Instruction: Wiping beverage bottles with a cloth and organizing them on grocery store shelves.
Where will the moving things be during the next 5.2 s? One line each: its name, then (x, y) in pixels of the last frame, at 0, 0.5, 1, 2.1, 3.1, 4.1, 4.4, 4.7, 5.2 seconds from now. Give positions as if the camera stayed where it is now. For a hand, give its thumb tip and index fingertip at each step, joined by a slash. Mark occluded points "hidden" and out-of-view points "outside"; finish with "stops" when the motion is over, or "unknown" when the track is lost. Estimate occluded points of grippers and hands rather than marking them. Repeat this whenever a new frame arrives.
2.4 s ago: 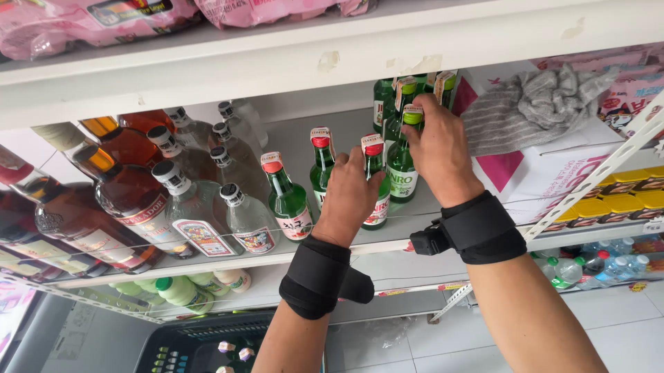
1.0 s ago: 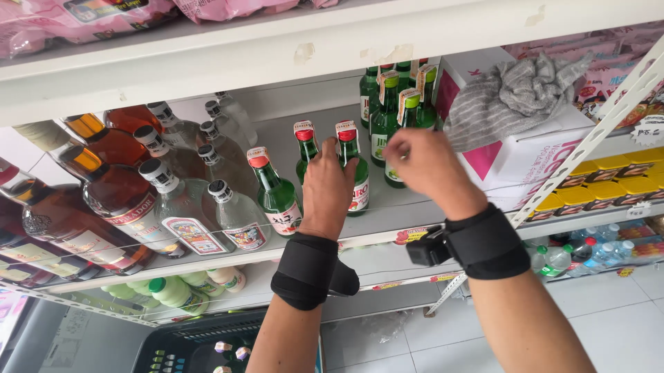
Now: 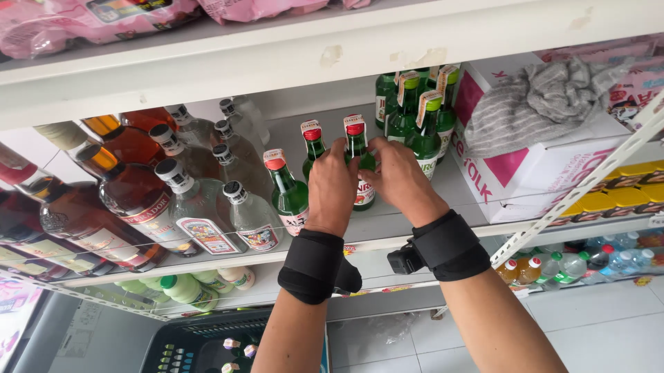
green Jinro soju bottle with red cap: (361, 171) (342, 166) stops
green soju bottle with pink watermelon label: hidden hidden hidden hidden outside (245, 341) (332, 289) (360, 262) (428, 211)
left hand: (355, 161)/(344, 144) (338, 162)/(325, 146) (337, 183)/(320, 157) outside outside (260, 321)/(261, 302) (332, 272)/(332, 252) (366, 284)/(355, 235) (443, 217)/(428, 186)
right hand: (361, 174)/(367, 153) (342, 166)/(347, 147) (345, 180)/(350, 156) outside outside (239, 322)/(251, 299) (324, 340)/(339, 245) (349, 311)/(362, 240) (454, 209)/(438, 192)

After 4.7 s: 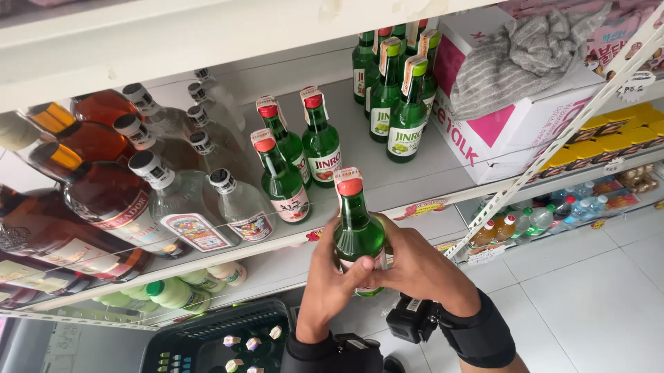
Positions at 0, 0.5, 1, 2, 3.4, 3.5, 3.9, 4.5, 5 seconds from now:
green soju bottle with pink watermelon label: (359, 238) (423, 177) (484, 97) (417, 217) (109, 364) (131, 348) (133, 326) (102, 308) (100, 324)
gray striped cloth: (521, 54) (521, 54) (516, 54) (457, 167) (197, 311) (215, 287) (225, 267) (199, 328) (217, 290)
left hand: (370, 258)/(349, 212) (440, 181)/(419, 154) (506, 65)/(482, 68) (426, 211)/(414, 185) outside/(126, 318) (133, 370)/(141, 306) (134, 354)/(145, 290) (76, 329)/(98, 281) (55, 371)/(100, 288)
right hand: (355, 288)/(357, 217) (448, 173)/(428, 159) (526, 77)/(565, 17) (451, 172)/(456, 147) (142, 351)/(157, 280) (149, 332)/(166, 266) (165, 311)/(191, 244) (156, 367)/(162, 322) (147, 353)/(191, 262)

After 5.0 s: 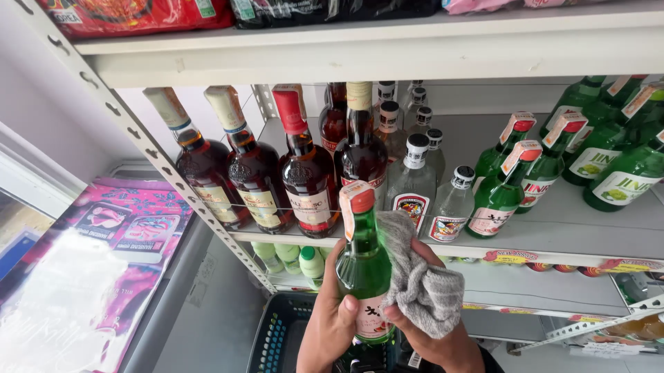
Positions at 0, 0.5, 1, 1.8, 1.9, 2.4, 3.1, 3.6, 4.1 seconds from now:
green soju bottle with pink watermelon label: (364, 271) (350, 290) (360, 300) (362, 305) (353, 304) (374, 309) (364, 310) (349, 289) (353, 299)
gray striped cloth: (420, 278) (392, 315) (393, 275) (393, 283) (386, 297) (392, 268) (415, 299) (390, 312) (401, 288)
left hand: (353, 297)/(346, 242) (341, 312)/(334, 269) (353, 323)/(345, 281) (360, 328)/(348, 271) (361, 331)/(342, 272) (381, 345)/(369, 276) (371, 354)/(354, 282) (351, 317)/(337, 275) (375, 334)/(338, 274)
right hand: (388, 311)/(419, 245) (374, 351)/(392, 290) (371, 308)/(398, 255) (379, 317)/(404, 273) (382, 330)/(399, 289) (394, 308)/(395, 263) (390, 347)/(387, 274) (378, 358)/(381, 302) (374, 343)/(375, 280)

